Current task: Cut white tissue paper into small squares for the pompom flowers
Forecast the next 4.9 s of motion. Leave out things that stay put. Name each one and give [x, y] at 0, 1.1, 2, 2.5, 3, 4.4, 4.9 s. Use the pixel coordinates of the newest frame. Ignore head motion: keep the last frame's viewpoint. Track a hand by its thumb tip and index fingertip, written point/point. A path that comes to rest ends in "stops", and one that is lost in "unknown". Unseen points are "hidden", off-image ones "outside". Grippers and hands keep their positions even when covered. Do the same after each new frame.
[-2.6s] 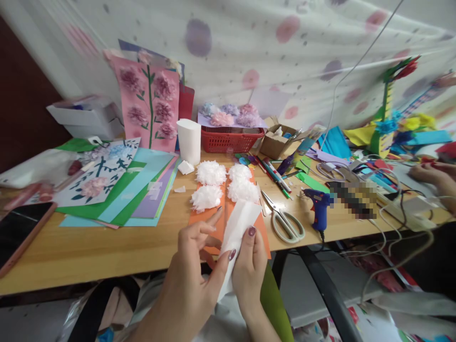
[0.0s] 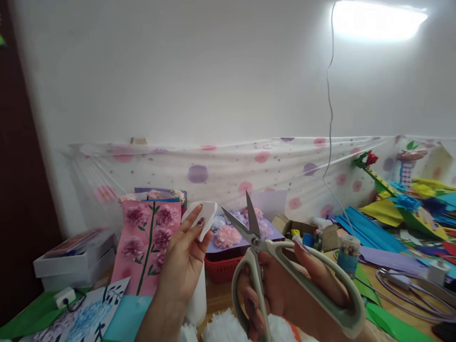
white tissue paper sheet: [202, 219] [198, 222] [204, 223] [199, 220] [196, 221] [211, 235] [211, 236]
scissors with cream handles: [271, 263] [265, 258] [262, 252] [259, 253] [257, 262] stops
left hand: [202, 223]/[198, 207] [211, 239]/[206, 234] [221, 240]/[212, 225] [214, 237]/[203, 223] [209, 240]/[196, 221] [217, 238]/[214, 236] [221, 242]/[210, 242]
right hand: [277, 241]/[273, 254] [292, 244]/[286, 302] [288, 230]/[244, 273] [280, 233]/[259, 288] [270, 249]/[257, 300] [276, 247]/[266, 298] [275, 246]/[228, 262]

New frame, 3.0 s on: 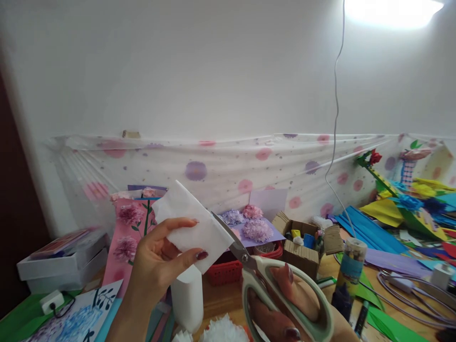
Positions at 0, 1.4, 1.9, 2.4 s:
white tissue paper sheet: [193, 225] [210, 241] stops
left hand: [207, 248]/[193, 225] [216, 244]/[213, 242] [220, 250]/[208, 250] [220, 246]/[207, 236]
right hand: [275, 259]/[260, 315] [285, 261]/[273, 318] [284, 260]/[229, 274] [276, 256]/[230, 267]

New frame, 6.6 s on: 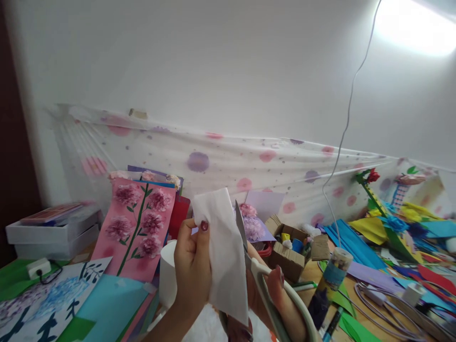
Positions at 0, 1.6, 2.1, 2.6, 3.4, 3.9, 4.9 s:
white tissue paper sheet: [224, 252] [233, 257] [232, 254] [216, 236] [231, 277] [229, 264] [225, 263]
scissors with cream handles: hidden [272, 265] [273, 260] [320, 334] outside stops
left hand: [207, 221]/[204, 231] [226, 227]/[217, 237] [224, 224]/[216, 235] [209, 218]/[205, 223] [234, 240]/[223, 241] [218, 233]/[209, 233] [216, 232]/[207, 230]

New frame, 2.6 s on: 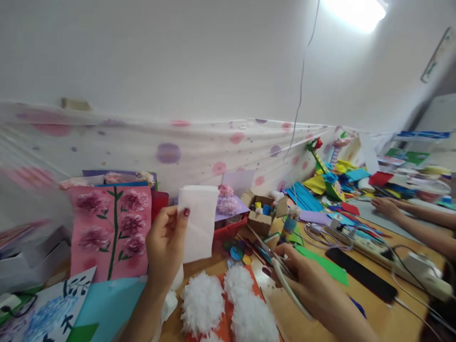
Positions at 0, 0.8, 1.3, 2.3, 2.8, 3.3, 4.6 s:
white tissue paper sheet: [197, 222] [215, 250] [212, 241] [209, 241] [211, 240] [205, 238] [217, 227]
scissors with cream handles: [276, 266] [308, 304] [308, 304] [308, 304] [308, 304] [308, 304] hidden
left hand: [189, 209]/[186, 214] [213, 223]/[205, 225] [199, 220]/[191, 222] [197, 219]/[189, 220] [200, 218]/[193, 223] [191, 213]/[181, 209] [209, 225]/[206, 207]
right hand: [266, 270]/[274, 268] [266, 259]/[261, 251] [218, 227]/[205, 223] [221, 226]/[223, 245] [222, 221]/[238, 240] [209, 229]/[208, 238] [226, 216]/[219, 216]

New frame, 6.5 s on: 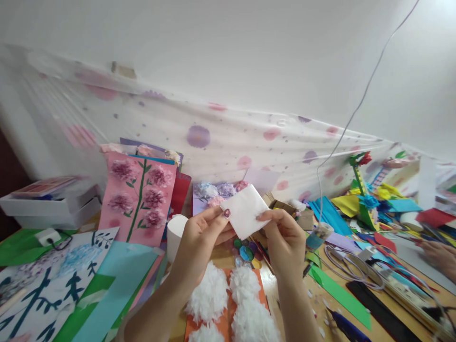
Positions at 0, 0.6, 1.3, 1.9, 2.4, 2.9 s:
white tissue paper sheet: [245, 212] [242, 214] [244, 217] [238, 217] [238, 219] [242, 214]
left hand: [233, 209]/[239, 203] [226, 205]/[231, 199] [231, 207]/[226, 193] [223, 202]/[229, 212] [234, 208]/[226, 212] [231, 217]/[216, 218]
right hand: [263, 216]/[258, 222] [259, 215]/[258, 227] [254, 218]/[260, 221] [250, 217]/[253, 225] [251, 219]/[257, 228] [239, 226]/[249, 202]

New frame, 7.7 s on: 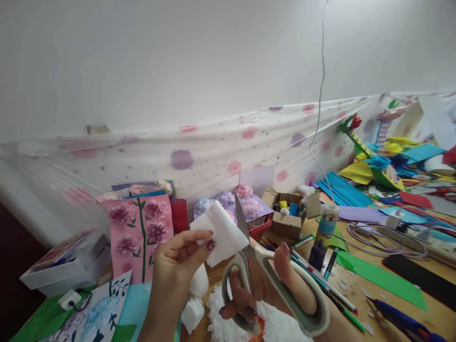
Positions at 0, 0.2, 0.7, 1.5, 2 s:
white tissue paper sheet: [219, 233] [218, 233] [209, 230] [213, 246] [236, 260]
scissors with cream handles: [259, 266] [259, 264] [261, 256] [340, 336] outside
left hand: [219, 240]/[206, 233] [217, 241]/[205, 230] [203, 239]/[193, 226] [204, 254]/[196, 237] [230, 270]/[228, 249]
right hand: [285, 242]/[215, 253] [283, 237]/[218, 253] [262, 227]/[221, 242] outside [249, 260]/[235, 249]

